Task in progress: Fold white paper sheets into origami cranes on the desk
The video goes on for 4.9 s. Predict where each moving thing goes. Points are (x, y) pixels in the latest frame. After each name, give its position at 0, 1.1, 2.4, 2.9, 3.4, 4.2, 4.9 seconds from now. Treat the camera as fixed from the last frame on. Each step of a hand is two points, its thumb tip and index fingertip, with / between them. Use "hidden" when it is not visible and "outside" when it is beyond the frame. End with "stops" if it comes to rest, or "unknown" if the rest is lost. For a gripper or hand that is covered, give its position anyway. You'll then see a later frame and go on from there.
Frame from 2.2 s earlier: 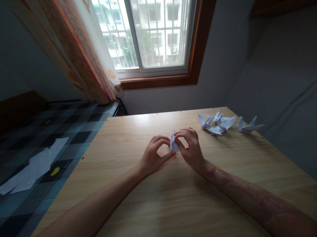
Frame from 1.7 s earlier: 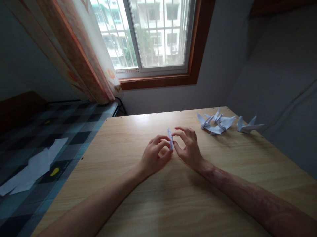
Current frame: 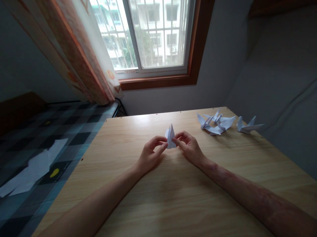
partly folded white paper crane: (171, 138) (169, 137) (169, 143) (168, 144) (170, 147) (168, 142) (169, 142)
right hand: (172, 139)/(175, 140) (170, 143)/(172, 140) (173, 141)/(172, 134) (172, 143)/(173, 135) (170, 146)/(172, 144) (172, 143)/(174, 144) (168, 143)/(174, 144)

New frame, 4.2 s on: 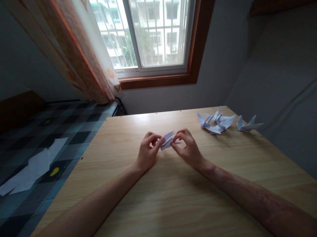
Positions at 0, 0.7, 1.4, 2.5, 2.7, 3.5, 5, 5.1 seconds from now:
partly folded white paper crane: (167, 141) (169, 141) (165, 140) (168, 137) (169, 137) (170, 137) (164, 146) (163, 149)
left hand: (165, 139)/(164, 142) (167, 142)/(166, 142) (168, 142)/(168, 142) (171, 145)/(169, 142) (168, 142)/(168, 141) (169, 143)/(169, 141) (164, 137)/(163, 140) (163, 137)/(162, 140)
right hand: (172, 142)/(174, 143) (168, 142)/(173, 143) (172, 141)/(170, 145) (169, 145)/(162, 144) (169, 144)/(164, 143) (170, 140)/(170, 144) (167, 157)/(164, 160) (164, 166)/(162, 168)

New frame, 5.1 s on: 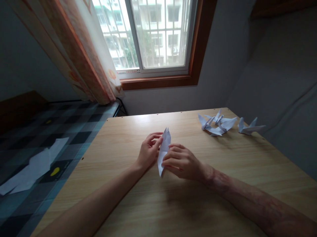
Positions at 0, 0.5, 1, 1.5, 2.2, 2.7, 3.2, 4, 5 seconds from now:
partly folded white paper crane: (164, 150) (165, 148) (165, 148) (167, 147) (168, 146) (169, 145) (168, 146) (170, 144) (161, 138)
left hand: (164, 138)/(163, 141) (165, 139)/(165, 140) (164, 139)/(165, 139) (165, 140)/(165, 142) (164, 139)/(162, 138) (168, 142)/(163, 139) (169, 144)/(170, 145) (172, 148)/(171, 142) (164, 138)/(163, 137)
right hand: (165, 168)/(163, 170) (169, 148)/(171, 136) (171, 147)/(171, 138) (175, 141)/(177, 147) (169, 148)/(170, 145) (170, 148)/(173, 147) (169, 148)/(171, 148) (170, 144)/(173, 141) (171, 142)/(173, 142)

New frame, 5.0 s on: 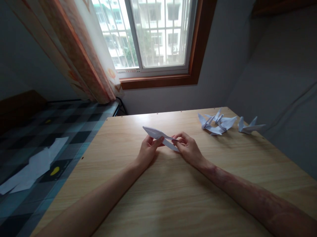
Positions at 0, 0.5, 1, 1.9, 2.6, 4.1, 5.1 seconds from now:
partly folded white paper crane: (160, 137) (160, 137) (168, 142) (169, 144) stops
left hand: (164, 137)/(163, 136) (162, 135)/(161, 134) (168, 140)/(168, 141) (169, 143)/(168, 142) (169, 146)/(165, 142) (168, 144)/(171, 145) (168, 142)/(169, 142)
right hand: (171, 141)/(173, 141) (169, 143)/(175, 150) (170, 143)/(172, 152) (169, 143)/(172, 143) (173, 142)/(174, 143) (171, 146)/(172, 147) (171, 141)/(172, 141)

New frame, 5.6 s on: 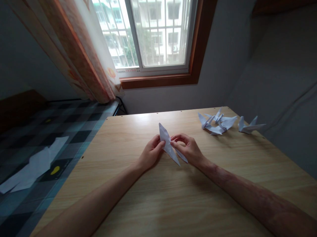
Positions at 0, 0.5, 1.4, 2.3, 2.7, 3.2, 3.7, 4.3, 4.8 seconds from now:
left hand: (167, 141)/(168, 140) (167, 142)/(167, 142) (169, 144)/(165, 142) (168, 141)/(167, 142) (168, 143)/(166, 144) (168, 141)/(161, 137) (172, 147)/(164, 142) (167, 142)/(162, 133) (168, 140)/(165, 137)

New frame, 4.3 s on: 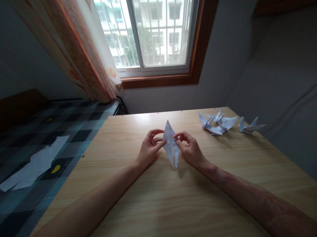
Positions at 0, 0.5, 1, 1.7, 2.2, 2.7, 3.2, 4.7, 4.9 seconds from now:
left hand: (168, 142)/(163, 133) (169, 140)/(166, 137) (165, 137)/(165, 132) (164, 139)/(168, 132) (171, 145)/(168, 139) (172, 145)/(168, 144) (171, 145)/(169, 143) stops
right hand: (176, 140)/(174, 139) (175, 139)/(173, 137) (173, 139)/(177, 138) (174, 139)/(178, 143) (172, 143)/(177, 145) (173, 141)/(174, 141) (173, 139)/(174, 136) (172, 141)/(173, 143) (172, 140)/(173, 141)

